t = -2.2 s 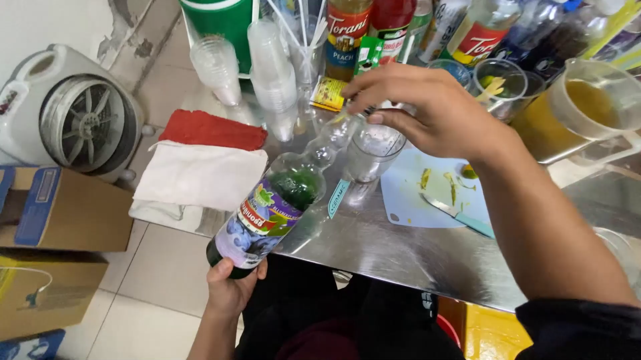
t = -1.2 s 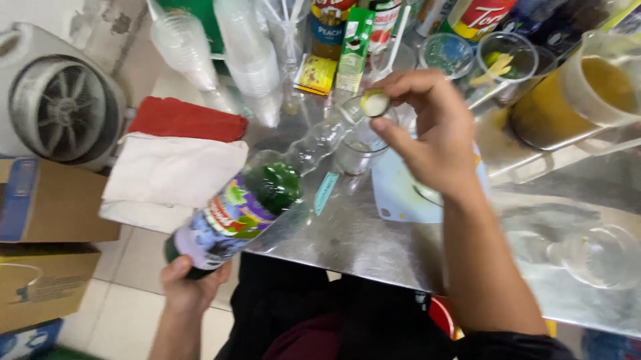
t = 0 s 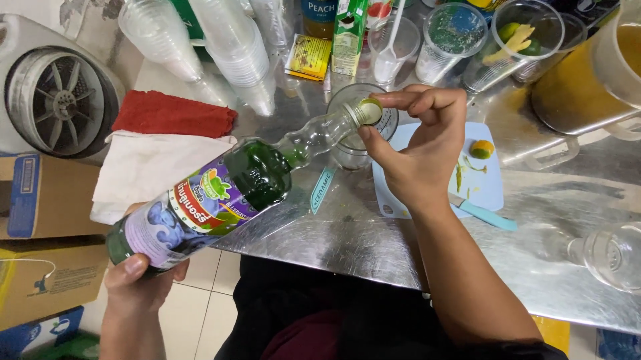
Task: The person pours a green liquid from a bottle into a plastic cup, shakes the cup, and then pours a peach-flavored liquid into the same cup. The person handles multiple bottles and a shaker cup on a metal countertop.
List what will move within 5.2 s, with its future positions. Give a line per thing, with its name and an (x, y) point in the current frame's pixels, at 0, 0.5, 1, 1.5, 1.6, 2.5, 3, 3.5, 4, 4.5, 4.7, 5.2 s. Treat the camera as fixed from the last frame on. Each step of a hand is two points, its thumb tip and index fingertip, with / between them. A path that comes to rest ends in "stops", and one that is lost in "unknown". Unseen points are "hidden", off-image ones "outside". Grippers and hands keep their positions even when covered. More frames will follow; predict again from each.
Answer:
green syrup bottle with purple label: (232, 185) (226, 191) (226, 191) (225, 192) (224, 191) (223, 190) (222, 189) (222, 187) (245, 189) (253, 171) (252, 164) (252, 157)
left hand: (143, 260)/(159, 213) (135, 263)/(158, 218) (132, 264)/(158, 214) (130, 262)/(151, 211) (129, 265)/(154, 214) (128, 264)/(149, 213) (126, 262)/(150, 214) (126, 264)/(148, 212) (162, 252)/(178, 212) (167, 217)/(194, 173) (172, 204)/(200, 160) (163, 205)/(212, 183)

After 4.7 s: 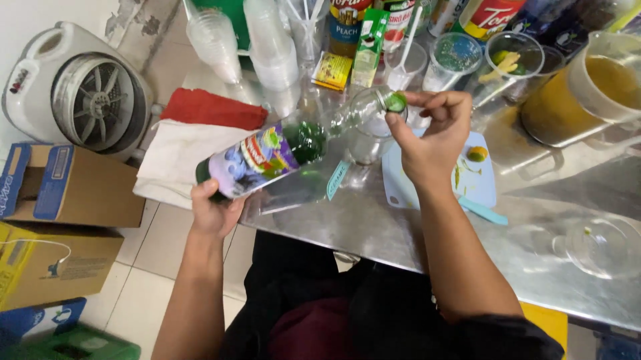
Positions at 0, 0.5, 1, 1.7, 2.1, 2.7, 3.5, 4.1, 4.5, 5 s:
green syrup bottle with purple label: (282, 151) (283, 144) (288, 105) (282, 97) (279, 109) (280, 117) (254, 90) (284, 96) (276, 104) (274, 92)
small metal bottle cap: (396, 103) (394, 102) (410, 83) (383, 93) (391, 95) outside outside (427, 22) (397, 110) (389, 112)
left hand: (215, 176)/(239, 144) (208, 176)/(247, 164) (203, 111)/(243, 96) (202, 105)/(233, 123) (199, 110)/(234, 97) (227, 155)/(263, 131) (290, 146)/(221, 54) (294, 132)/(284, 50) (290, 132)/(299, 68) (284, 121)/(298, 63)
right hand: (384, 110)/(434, 107) (386, 110)/(433, 108) (399, 93)/(448, 87) (376, 99)/(397, 94) (381, 104)/(414, 86) outside outside (430, 34)/outside (394, 121)/(421, 89) (386, 123)/(414, 94)

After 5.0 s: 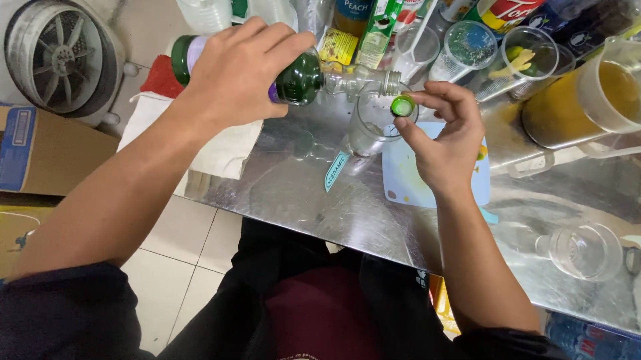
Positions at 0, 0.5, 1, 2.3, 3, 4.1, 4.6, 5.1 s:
green syrup bottle with purple label: (278, 72) (278, 68) (275, 65) (286, 72) (278, 97) stops
small metal bottle cap: (403, 106) (398, 105) (398, 103) (401, 101) (404, 84) (406, 79) stops
left hand: (286, 104)/(307, 42) (283, 101)/(306, 42) (280, 98)/(309, 41) (293, 105)/(311, 35) (310, 117)/(258, 59) stops
right hand: (398, 117)/(430, 89) (395, 116)/(426, 89) (394, 114)/(425, 88) (396, 113)/(432, 86) (407, 97)/(426, 39) (410, 88)/(419, 43) (413, 81)/(412, 52) (410, 92)/(416, 58)

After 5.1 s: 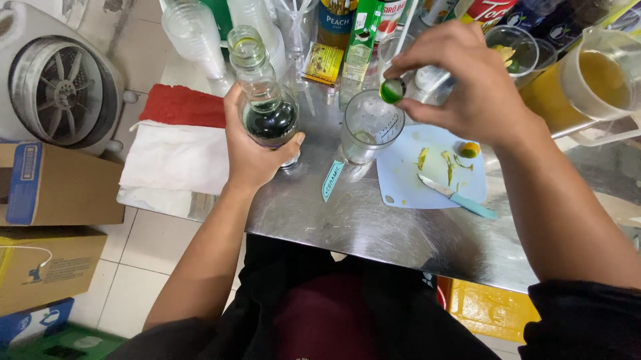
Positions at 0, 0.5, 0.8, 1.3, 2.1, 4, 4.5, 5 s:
green syrup bottle with purple label: (268, 115) (268, 117) (266, 122) (268, 119) (314, 112) outside hidden hidden
small metal bottle cap: (393, 90) (393, 94) (405, 84) (389, 96) (424, 64) hidden hidden hidden
left hand: (301, 135)/(248, 81) (301, 136)/(250, 85) (302, 135)/(250, 77) (302, 128)/(263, 72) (327, 139)/(307, 66) outside outside (378, 158)/(365, 66)
right hand: (395, 102)/(397, 70) (392, 109)/(408, 58) (404, 101)/(421, 56) (390, 111)/(383, 92) (426, 80)/(442, 43) unknown

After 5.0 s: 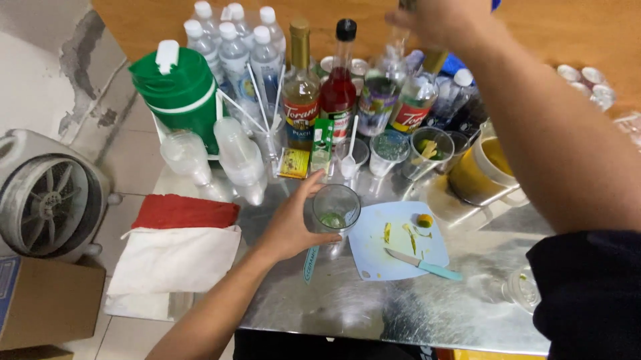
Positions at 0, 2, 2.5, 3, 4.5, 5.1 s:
clear plastic shaker cup: (335, 210) (368, 65) (335, 204) (320, 206) (344, 218) (339, 225)
clear domed shaker lid: (521, 289) (521, 289) (521, 289) (521, 289) (346, 194) (341, 206)
left hand: (342, 241)/(322, 169) (389, 31)/outside (345, 226)/(317, 156) (331, 231)/(296, 179) (360, 240)/(332, 189) (357, 244)/(333, 187)

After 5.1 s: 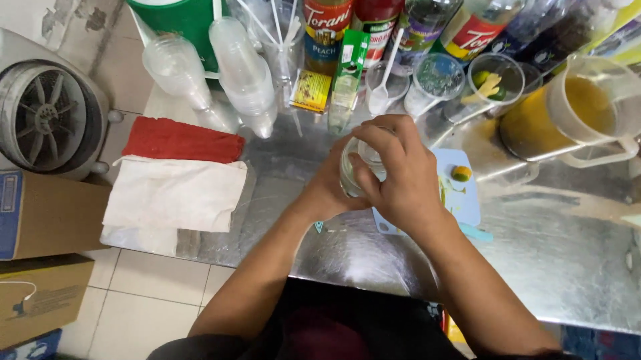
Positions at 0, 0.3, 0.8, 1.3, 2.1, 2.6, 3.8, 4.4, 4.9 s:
clear plastic shaker cup: (359, 175) (360, 171) (593, 159) (467, 201) (507, 240) (479, 196) (432, 172) (429, 178) (458, 215)
clear domed shaker lid: (371, 158) (372, 156) outside (570, 209) (592, 218) (565, 208) (524, 177) (526, 177) (511, 185)
left hand: (380, 202)/(357, 128) (379, 199)/(358, 125) (294, 196)/(262, 133) (312, 213)/(298, 124) (296, 217)/(266, 184) (314, 234)/(286, 203) (316, 229)/(290, 194) stops
right hand: (357, 152)/(358, 127) (341, 168)/(369, 126) outside (594, 242)/(580, 213) (566, 216)/(576, 209) (548, 190)/(531, 217) (488, 169)/(518, 169) (480, 171)/(533, 158) (556, 202)/(485, 167)

